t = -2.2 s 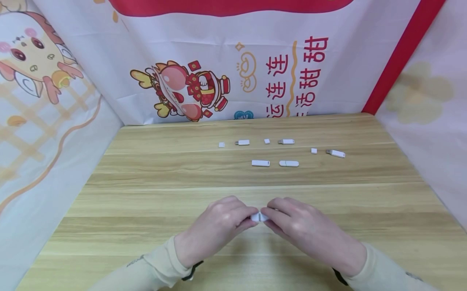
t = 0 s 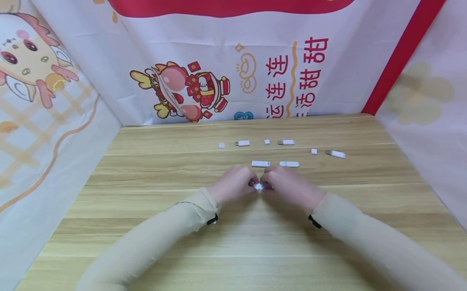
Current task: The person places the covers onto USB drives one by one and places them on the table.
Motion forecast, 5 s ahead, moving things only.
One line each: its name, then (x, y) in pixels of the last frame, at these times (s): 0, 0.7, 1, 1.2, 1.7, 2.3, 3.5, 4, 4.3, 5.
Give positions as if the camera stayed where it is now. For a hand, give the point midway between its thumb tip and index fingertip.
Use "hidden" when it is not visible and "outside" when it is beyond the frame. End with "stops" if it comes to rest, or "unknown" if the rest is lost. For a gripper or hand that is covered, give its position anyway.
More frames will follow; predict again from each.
white USB cap: (257, 187) (258, 175) (258, 173) (258, 173) (257, 175) stops
white USB drive: (261, 187) (262, 175) stops
left hand: (254, 187) (254, 176) (253, 175) (253, 174) (253, 175) (254, 176) (224, 142) (220, 146) stops
right hand: (258, 189) (258, 175) (258, 174) (258, 174) (259, 173) (260, 173) (247, 147) (239, 144) (238, 145) (245, 148)

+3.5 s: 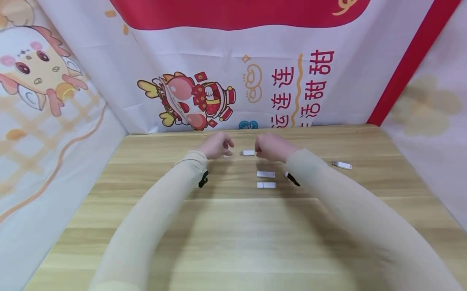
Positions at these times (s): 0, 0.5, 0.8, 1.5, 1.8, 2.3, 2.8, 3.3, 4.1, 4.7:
white USB cap: hidden (226, 155) (226, 155) (224, 156) (224, 166) (233, 192) (243, 214) (246, 220) stops
white USB drive: (248, 153) (246, 153) (245, 153) (250, 154) (256, 164) (264, 191) (264, 212) (261, 220) (257, 218) (256, 217)
left hand: (230, 151) (225, 154) (225, 156) (224, 157) (224, 167) (233, 194) (243, 216) (247, 221) stops
right hand: (253, 156) (244, 152) (243, 153) (250, 157) (256, 170) (263, 194) (264, 214) (261, 220) (256, 219) (256, 218)

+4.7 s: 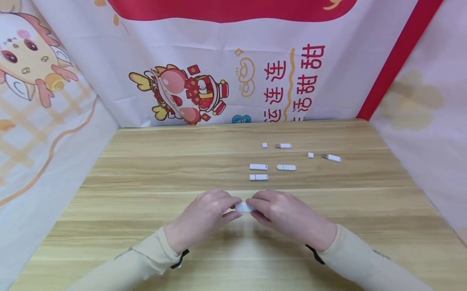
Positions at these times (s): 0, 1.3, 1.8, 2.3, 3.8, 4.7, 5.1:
white USB cap: (239, 207) (234, 209) (239, 212) (252, 211) (288, 176) (286, 179) (286, 179)
white USB drive: (247, 207) (242, 209) (246, 212) (257, 211) (291, 176) (289, 179) (289, 180)
left hand: (239, 210) (234, 211) (238, 213) (251, 212) (285, 177) stops
right hand: (247, 208) (240, 210) (246, 212) (256, 210) (288, 177) stops

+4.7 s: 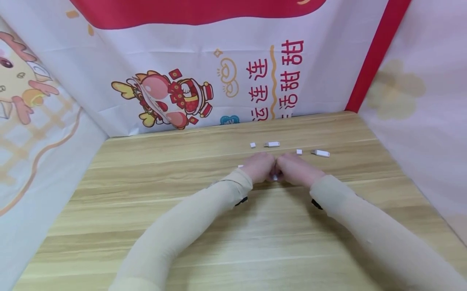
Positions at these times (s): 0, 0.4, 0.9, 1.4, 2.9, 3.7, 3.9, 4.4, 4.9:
white USB cap: (252, 145) (252, 145) (252, 145) (252, 145) (253, 146) (232, 150) (230, 159) (224, 192) (223, 212)
white USB drive: (272, 144) (272, 144) (272, 144) (272, 144) (268, 146) (267, 148) (266, 154) (258, 185) (246, 209)
left hand: (268, 176) (269, 175) (267, 175) (265, 177) (251, 148) (230, 153) (228, 163) (223, 194) (221, 212)
right hand: (273, 177) (275, 175) (272, 176) (272, 175) (265, 149) (262, 152) (259, 159) (249, 190) (239, 210)

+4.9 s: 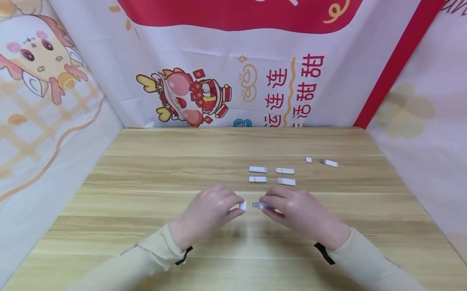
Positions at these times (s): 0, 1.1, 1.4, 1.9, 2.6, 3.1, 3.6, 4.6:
white USB cap: (243, 206) (246, 212) (247, 212) (250, 212) (253, 212) (254, 203) (256, 194) (255, 190)
white USB drive: (263, 205) (258, 212) (257, 212) (259, 211) (260, 212) (261, 204) (261, 195) (258, 190)
left hand: (241, 206) (244, 213) (246, 215) (249, 212) (252, 212) (254, 204) (254, 194) (251, 191)
right hand: (258, 206) (252, 214) (253, 215) (255, 213) (257, 212) (259, 203) (260, 196) (256, 190)

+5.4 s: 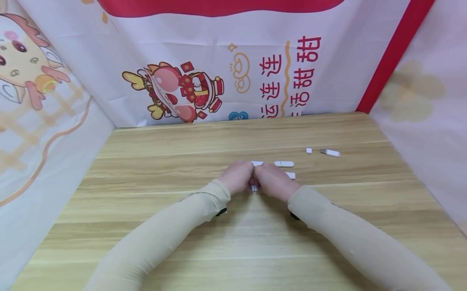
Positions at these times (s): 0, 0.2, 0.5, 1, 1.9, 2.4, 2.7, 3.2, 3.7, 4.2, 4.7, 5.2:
white USB cap: (309, 150) (309, 150) (309, 150) (309, 150) (309, 150) (309, 150) (309, 151) (308, 150) (287, 146) (255, 171) (241, 194) (237, 203)
white USB drive: (331, 153) (331, 153) (331, 153) (331, 153) (331, 153) (331, 153) (331, 152) (332, 151) (328, 148) (303, 164) (273, 191) (256, 201)
left hand: (250, 189) (251, 188) (251, 188) (247, 190) (298, 151) (310, 149) (308, 152) (306, 150) (286, 150) (255, 174) (241, 196) (236, 205)
right hand: (256, 186) (255, 186) (256, 187) (255, 187) (328, 155) (331, 152) (327, 154) (328, 155) (324, 152) (297, 167) (268, 193) (254, 201)

